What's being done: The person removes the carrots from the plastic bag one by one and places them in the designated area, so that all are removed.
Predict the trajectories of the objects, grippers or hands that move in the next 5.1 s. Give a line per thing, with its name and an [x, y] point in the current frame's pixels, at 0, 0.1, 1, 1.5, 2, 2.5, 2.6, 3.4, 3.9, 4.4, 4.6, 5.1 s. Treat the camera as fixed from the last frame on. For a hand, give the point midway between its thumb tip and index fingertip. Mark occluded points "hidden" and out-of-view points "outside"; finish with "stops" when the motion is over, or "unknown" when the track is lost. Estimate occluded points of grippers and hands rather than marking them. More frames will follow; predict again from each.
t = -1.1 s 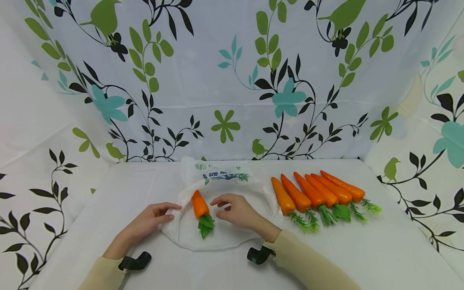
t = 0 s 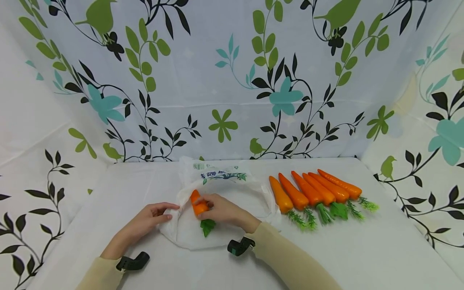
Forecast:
orange toy carrot with green leaves: [199, 205] [200, 205] [202, 205] [206, 206] [211, 206] [219, 206] [221, 207] [264, 194] [293, 191] [321, 184] [334, 180] [354, 174]
right hand: [192, 211] [193, 211] [198, 213] [204, 212] [209, 211] [219, 210] [221, 211] [265, 200] [293, 194] [321, 186] [333, 181] [354, 175]

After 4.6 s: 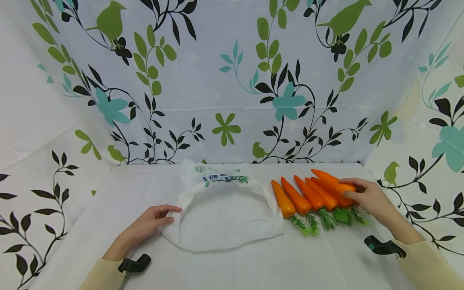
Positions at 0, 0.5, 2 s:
orange toy carrot with green leaves: [337, 184] [357, 179] [356, 187]
right hand: [335, 186] [357, 179] [358, 188]

